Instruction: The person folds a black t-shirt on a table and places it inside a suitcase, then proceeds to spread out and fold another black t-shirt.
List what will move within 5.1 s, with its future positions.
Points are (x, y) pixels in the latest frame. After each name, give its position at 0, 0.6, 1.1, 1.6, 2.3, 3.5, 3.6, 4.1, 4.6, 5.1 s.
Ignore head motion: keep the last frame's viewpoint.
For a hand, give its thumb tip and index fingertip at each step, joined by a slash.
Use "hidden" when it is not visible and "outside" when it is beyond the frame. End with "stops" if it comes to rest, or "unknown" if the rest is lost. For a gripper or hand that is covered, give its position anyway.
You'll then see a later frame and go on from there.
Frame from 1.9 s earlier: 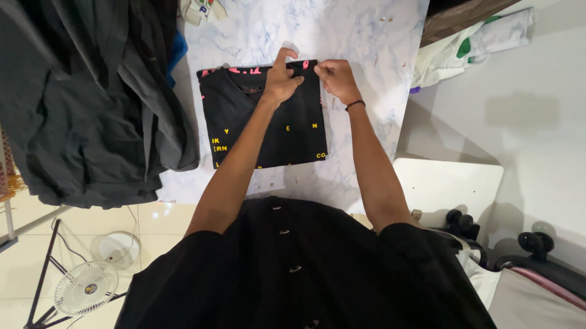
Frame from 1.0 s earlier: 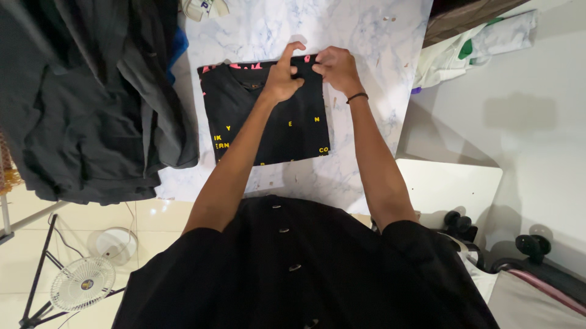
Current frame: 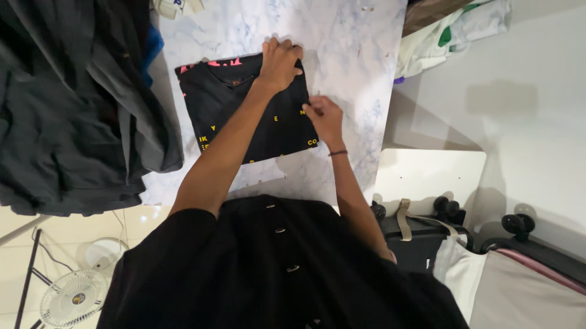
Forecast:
left hand: (298, 72)/(298, 59) (301, 54)/(291, 46) (287, 85)/(281, 85) (281, 85)/(277, 80) (279, 82)/(277, 82) (274, 87)/(270, 84) (275, 85)/(269, 83) (273, 92)/(269, 89) (272, 110)/(270, 86) (271, 151)/(256, 127)
right hand: (304, 106)/(310, 99) (313, 135)/(320, 135) (307, 89)/(303, 80) (304, 71)/(301, 62) (302, 49)/(304, 53) (302, 83)/(308, 81) (306, 81)/(309, 80) (279, 96)/(286, 73) (283, 136)/(284, 116) (281, 146)/(281, 129)

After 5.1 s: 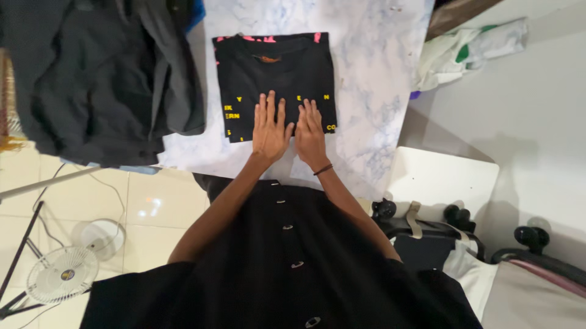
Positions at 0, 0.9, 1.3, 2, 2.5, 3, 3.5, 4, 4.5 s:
black t-shirt with yellow and pink lettering: (276, 88) (271, 83) (276, 79) (273, 72) (274, 70) (277, 82) (278, 99) (308, 157) (387, 229)
left hand: (292, 123)/(281, 99) (232, 69)/(208, 48) (266, 101)/(258, 80) (252, 64)/(231, 39) (241, 77)/(221, 56) (224, 88)/(215, 84) (242, 95)/(231, 90) (283, 133)/(278, 127) (372, 197)/(371, 186)
right hand: (302, 121)/(304, 104) (309, 81)/(318, 62) (286, 103)/(289, 85) (301, 63)/(312, 42) (316, 90)/(327, 72) (322, 86)/(341, 76) (317, 107)/(329, 111) (343, 180)/(348, 179) (416, 264)/(417, 260)

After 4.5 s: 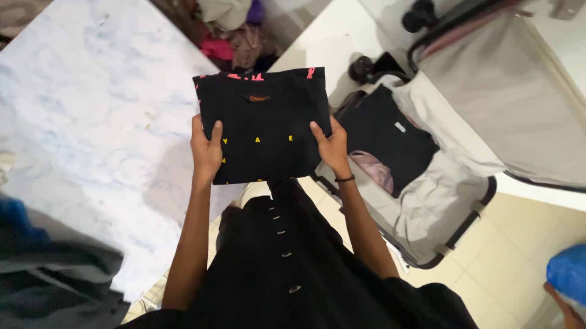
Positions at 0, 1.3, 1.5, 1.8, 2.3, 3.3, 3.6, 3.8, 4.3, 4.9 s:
black t-shirt with yellow and pink lettering: (263, 126) (433, 140) (426, 143) (426, 147) (431, 147) (430, 162) (411, 148) (399, 138) (420, 116) (436, 138)
left hand: (219, 122)/(212, 113) (376, 144)/(372, 132) (365, 147)/(365, 137) (366, 152)/(362, 136) (357, 163)/(367, 150) (348, 175)/(355, 152) (351, 167)/(350, 142) (353, 151)/(346, 126) (371, 132)/(369, 106) (369, 167)/(363, 170)
right hand: (312, 122)/(314, 117) (435, 191)/(446, 185) (423, 195)/(439, 186) (414, 202)/(435, 190) (413, 201)/(438, 177) (411, 199)/(423, 185) (374, 175)/(375, 161) (363, 160)/(378, 140) (382, 135)/(399, 118) (377, 165)/(373, 163)

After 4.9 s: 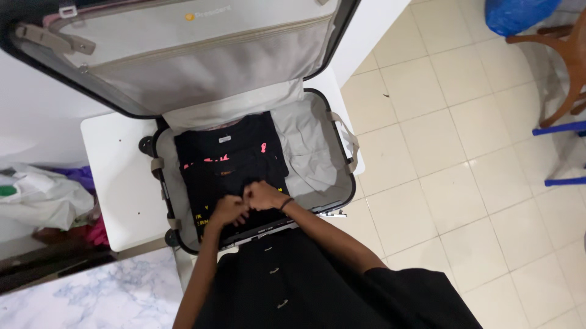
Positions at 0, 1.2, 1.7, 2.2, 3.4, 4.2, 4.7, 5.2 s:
left hand: (247, 200)/(245, 204) (244, 202)/(235, 197) (199, 224)/(197, 220) outside outside outside unknown
right hand: (249, 198)/(247, 197) (291, 199)/(290, 200) (217, 185)/(215, 186) (90, 282)/(87, 284) outside unknown

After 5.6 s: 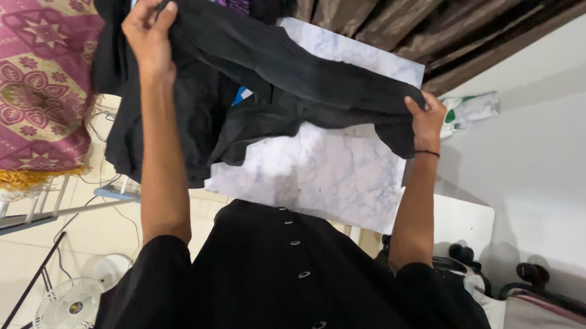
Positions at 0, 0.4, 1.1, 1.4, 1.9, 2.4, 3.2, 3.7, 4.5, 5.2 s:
faded black t-shirt with pale print: (291, 87) (296, 128) (287, 139) (295, 139) (293, 142) (290, 139) (306, 132) (299, 113) (289, 150) (327, 167)
left hand: (174, 9)/(168, 3) (209, 74)/(205, 71) (268, 124)/(267, 103) (268, 125)/(264, 115) (273, 127)/(271, 124) (250, 159)/(255, 143) (242, 88)/(238, 83) unknown
right hand: (406, 98)/(412, 91) (402, 148)/(404, 140) (364, 160)/(362, 152) (398, 151)/(398, 151) (352, 147)/(364, 130) (345, 145)/(348, 142) (404, 124)/(408, 123) (413, 122)/(419, 110) (342, 164)/(346, 156) (413, 145)/(414, 141)

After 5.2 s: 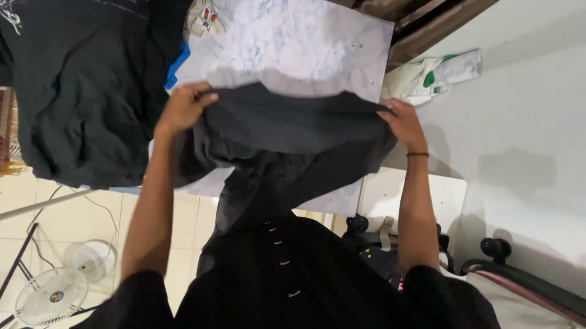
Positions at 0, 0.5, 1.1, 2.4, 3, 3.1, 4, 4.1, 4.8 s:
faded black t-shirt with pale print: (284, 146) (285, 85) (268, 87) (263, 132) (276, 119) (276, 119) (285, 111) (284, 112) (284, 99)
right hand: (379, 113)/(380, 108) (396, 32)/(400, 19) (292, 163)/(306, 150) (336, 219)/(340, 214) (330, 193)/(338, 182) (339, 172)/(344, 162) (411, 102)/(411, 103) (418, 103)/(419, 104) (328, 95)/(333, 81)

